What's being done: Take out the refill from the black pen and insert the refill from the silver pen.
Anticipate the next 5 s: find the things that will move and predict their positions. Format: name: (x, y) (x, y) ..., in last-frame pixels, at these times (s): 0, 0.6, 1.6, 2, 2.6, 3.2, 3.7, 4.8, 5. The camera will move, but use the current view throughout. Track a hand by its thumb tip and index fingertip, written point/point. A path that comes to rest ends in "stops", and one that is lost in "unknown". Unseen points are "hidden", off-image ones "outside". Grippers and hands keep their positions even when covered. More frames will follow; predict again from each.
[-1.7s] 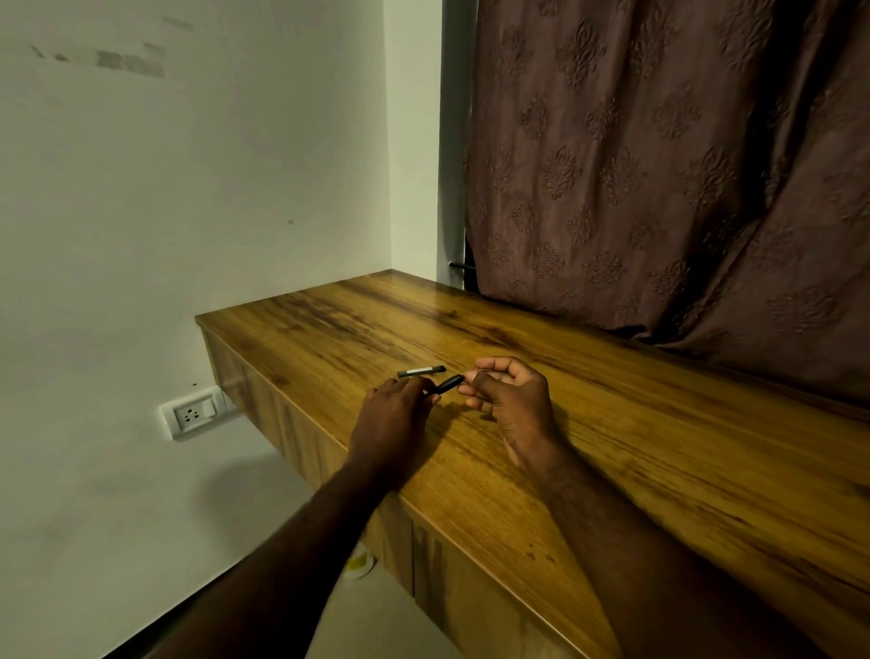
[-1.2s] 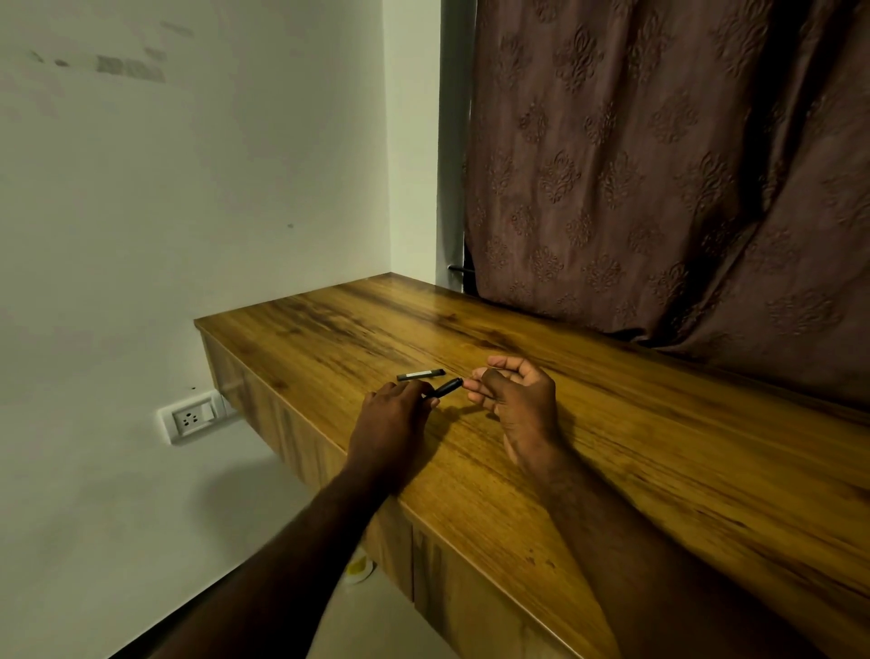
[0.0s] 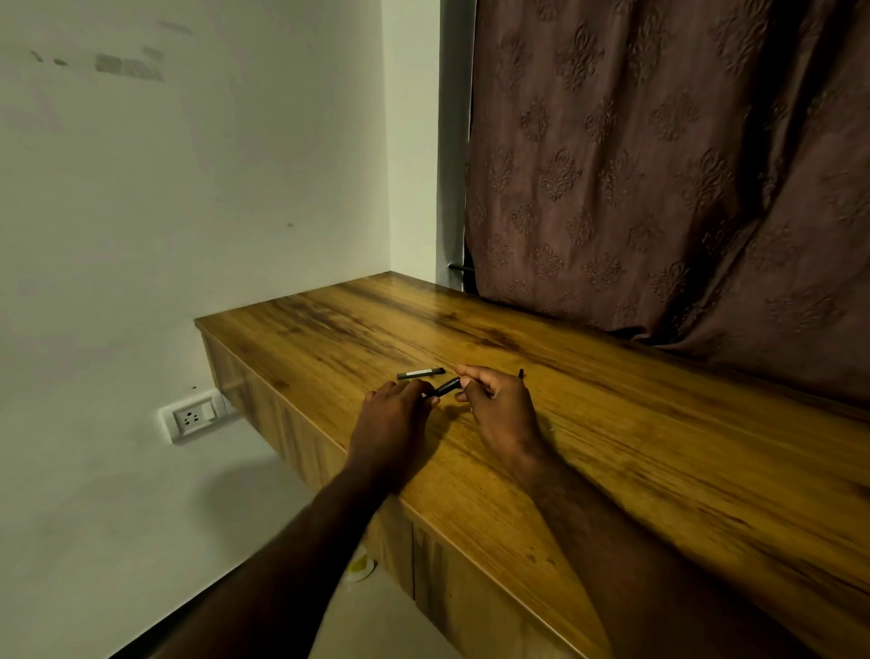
right hand: (466, 376)/(457, 362) (548, 397)/(544, 402) (503, 403)/(500, 403) (476, 402)/(472, 401) (477, 401)/(473, 401) (477, 398)/(470, 398) (483, 386)/(476, 379) (475, 392)/(468, 398) (474, 391)/(469, 401)

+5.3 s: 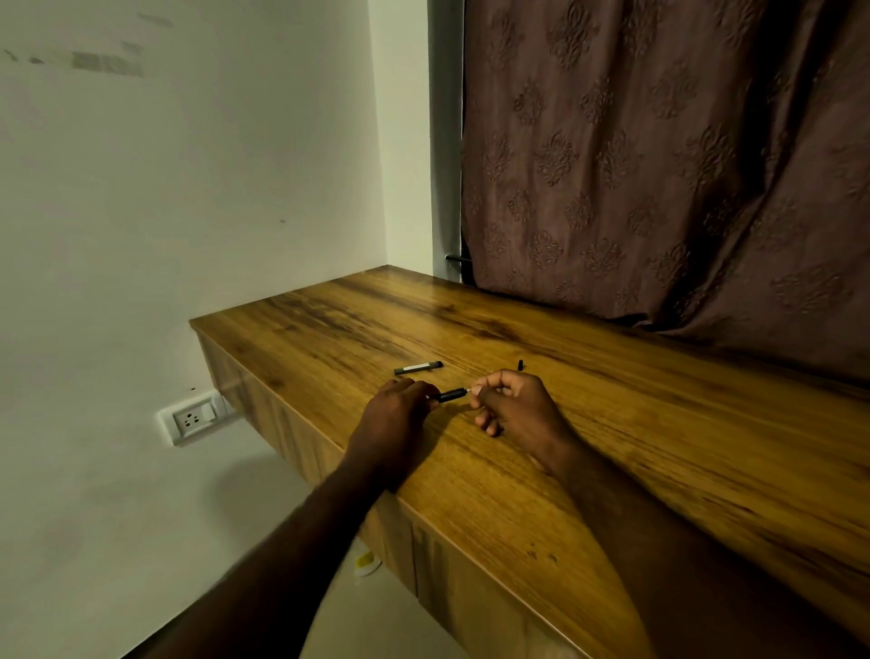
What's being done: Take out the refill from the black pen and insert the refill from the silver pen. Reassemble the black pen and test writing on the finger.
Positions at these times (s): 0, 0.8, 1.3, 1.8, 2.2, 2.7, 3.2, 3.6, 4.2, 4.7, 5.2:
black pen: (446, 395) (445, 395) (445, 394) (433, 392) (431, 389) (435, 397) (437, 400) (441, 400) (446, 391) (475, 352) (499, 342)
small black pen end cap: (519, 364) (519, 364) (519, 364) (504, 373) (491, 380) (474, 390) (468, 393) hidden hidden hidden hidden
left hand: (435, 402)/(442, 394) (436, 401)/(443, 392) (437, 404)/(443, 398) (428, 396)/(429, 388) (422, 396)/(427, 385) (429, 409)/(432, 397) (431, 408)/(437, 395) (435, 409)/(442, 398) (437, 401)/(437, 396) (439, 393)/(442, 399) (433, 381)/(447, 399)
right hand: (476, 388)/(470, 390) (471, 384)/(468, 387) (467, 387)/(466, 391) (516, 363)/(530, 350) (512, 365)/(506, 364) (482, 393)/(477, 385) (477, 397)/(474, 389) (472, 391)/(467, 396) (476, 380)/(474, 383) (508, 320)/(484, 325) (529, 278)/(503, 317)

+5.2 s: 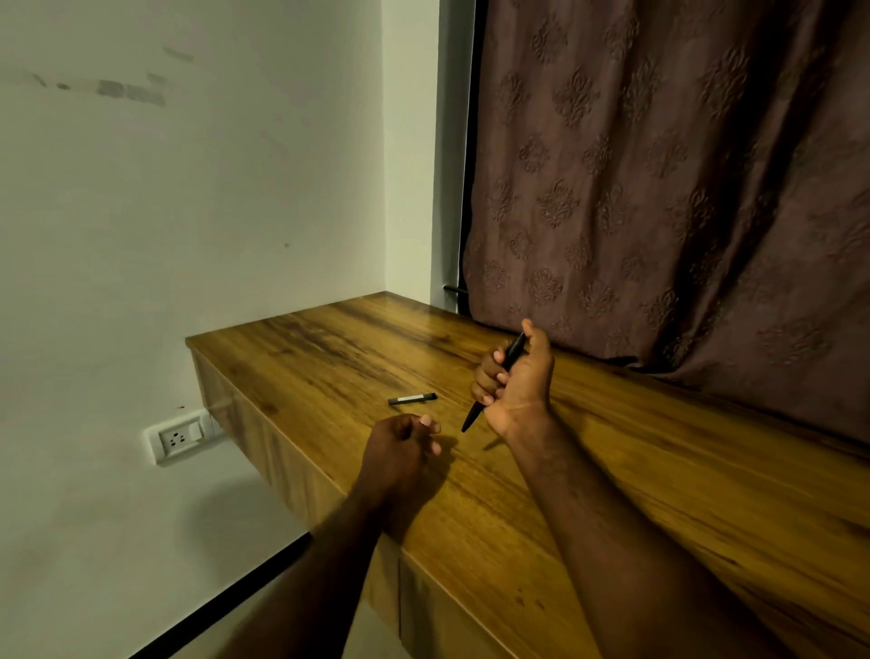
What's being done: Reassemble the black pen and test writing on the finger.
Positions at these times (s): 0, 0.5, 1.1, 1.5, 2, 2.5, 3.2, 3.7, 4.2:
black pen: (495, 382) (507, 377) (512, 379) (516, 380) (516, 386) (512, 384) (509, 388) (509, 388) (503, 392)
left hand: (428, 416)/(441, 435) (402, 397)/(448, 427) (417, 398)/(458, 442) (417, 397)/(460, 438) (451, 430)/(465, 431) (455, 437)/(464, 429) stops
right hand: (525, 321)/(500, 358) (540, 326)/(514, 359) (549, 327)/(523, 359) (557, 332)/(528, 359) (558, 341)/(530, 364) (557, 342)/(521, 361) (550, 346)/(523, 365) (550, 347)/(521, 365) (543, 349)/(516, 368)

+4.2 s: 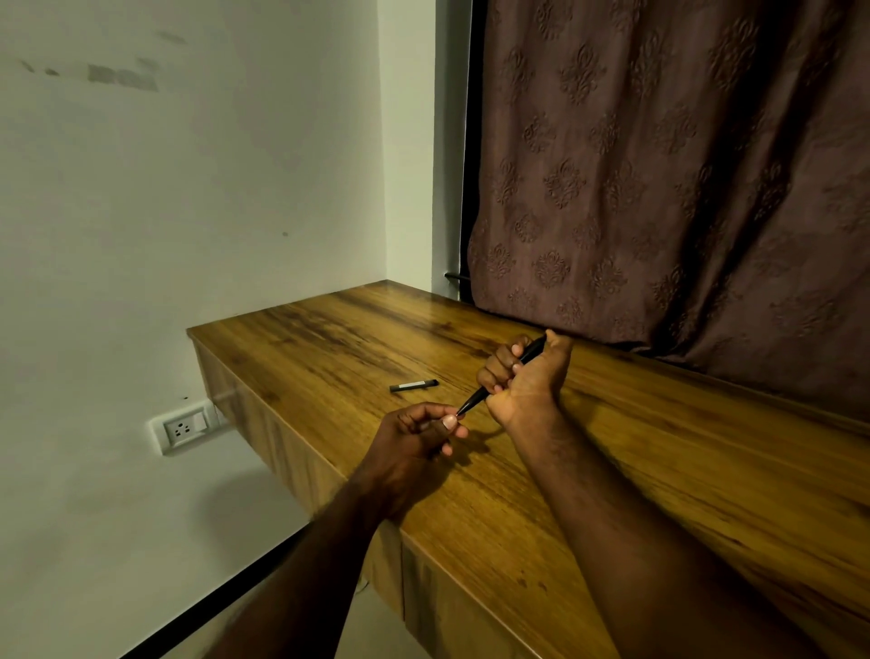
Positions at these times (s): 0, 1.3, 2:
black pen: (504, 375) (444, 409) (437, 411)
left hand: (454, 421)/(463, 415) (401, 411)/(398, 414) (393, 399)/(400, 411)
right hand: (545, 331)/(516, 350) (465, 411)/(464, 403) (457, 411)/(459, 394)

